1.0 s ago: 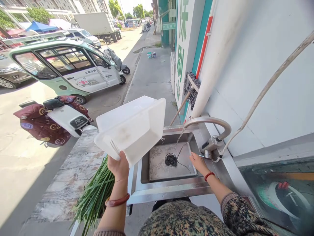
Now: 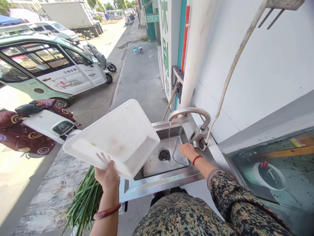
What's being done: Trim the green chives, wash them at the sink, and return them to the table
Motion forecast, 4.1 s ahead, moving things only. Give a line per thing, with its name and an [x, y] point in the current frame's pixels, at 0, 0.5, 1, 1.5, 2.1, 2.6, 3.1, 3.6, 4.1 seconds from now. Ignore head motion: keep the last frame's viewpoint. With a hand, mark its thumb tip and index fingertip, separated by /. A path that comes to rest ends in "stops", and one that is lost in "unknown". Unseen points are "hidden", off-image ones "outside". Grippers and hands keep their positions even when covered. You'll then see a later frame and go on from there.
white plastic tub: [113, 139] [116, 141] [120, 140] [122, 141] [121, 144] [122, 143] [124, 142] [125, 142] [131, 142]
left hand: [115, 159]/[101, 154] [115, 161]/[100, 156] [118, 160]/[106, 154] [119, 160]/[108, 154] [118, 162]/[107, 157] [118, 161]/[108, 156] [119, 161]/[110, 155] [120, 160]/[112, 155] [124, 159]/[117, 154]

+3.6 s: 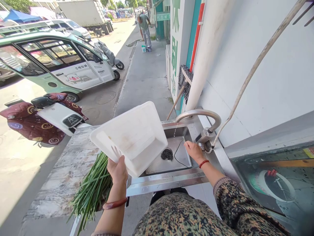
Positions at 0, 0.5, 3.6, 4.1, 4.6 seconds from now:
white plastic tub: [130, 138] [136, 138] hidden hidden [135, 133]

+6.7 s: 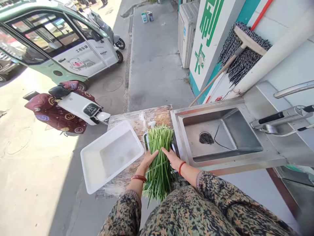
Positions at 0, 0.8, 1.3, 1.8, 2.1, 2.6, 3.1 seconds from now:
bunch of green chives: [159, 161] [161, 157] [161, 157] [161, 158] [164, 153] [200, 137] [247, 141]
left hand: [159, 150]/[158, 148] [159, 148]/[160, 147] [157, 150]/[160, 150] [157, 148]/[159, 149] [165, 145]/[163, 142] unknown
right hand: [163, 148]/[163, 145] [163, 145]/[161, 145] [161, 147]/[162, 144] [162, 145]/[162, 144] [163, 149]/[163, 141] [201, 129]/[186, 124] [230, 126]/[209, 118]

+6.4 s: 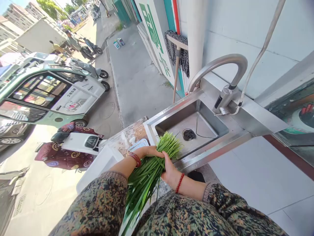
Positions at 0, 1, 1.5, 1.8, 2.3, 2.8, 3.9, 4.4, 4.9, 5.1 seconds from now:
bunch of green chives: [150, 169] [148, 170] [80, 196] [76, 191] [96, 184] [99, 183] [96, 185] stops
stainless steel tray: [141, 148] [141, 148] [141, 148] [141, 148] [141, 148] [141, 148] [146, 158] [161, 143] [162, 140] [163, 144]
left hand: [165, 157]/[165, 153] [154, 164]/[154, 148] [82, 188]/[86, 166] [73, 194]/[76, 169] [108, 188]/[104, 173] [103, 186]/[104, 176] [84, 186]/[88, 180] [121, 162]/[125, 156] [136, 161]/[122, 146] [141, 165]/[146, 149]
right hand: [162, 150]/[155, 153] [150, 157]/[148, 157] [83, 181]/[93, 172] [77, 189]/[88, 178] [95, 194]/[102, 189] [122, 169]/[125, 169] [151, 155]/[155, 157] [165, 150]/[166, 153] [172, 146]/[173, 148] [173, 147]/[176, 148]

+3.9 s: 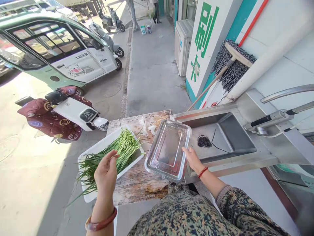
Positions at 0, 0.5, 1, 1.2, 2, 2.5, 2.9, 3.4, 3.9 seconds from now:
stainless steel tray: [168, 149] [197, 140] [202, 137] [205, 142] [220, 153] [199, 143] [200, 144] [205, 150] [218, 133]
left hand: [115, 157]/[116, 152] [178, 144]/[172, 139] [203, 148]/[192, 127] [197, 153]/[211, 139] [220, 163]/[211, 155] [199, 152]/[191, 149] [205, 158]/[199, 152] [204, 170]/[215, 159] [159, 178]/[152, 170]
right hand: [182, 148]/[183, 151] [203, 147]/[204, 150] [214, 145]/[214, 147] [219, 146]/[220, 148] [212, 141]/[209, 125] [224, 139]/[223, 128] [217, 144]/[213, 133] [222, 146]/[206, 146] [232, 140]/[228, 133]

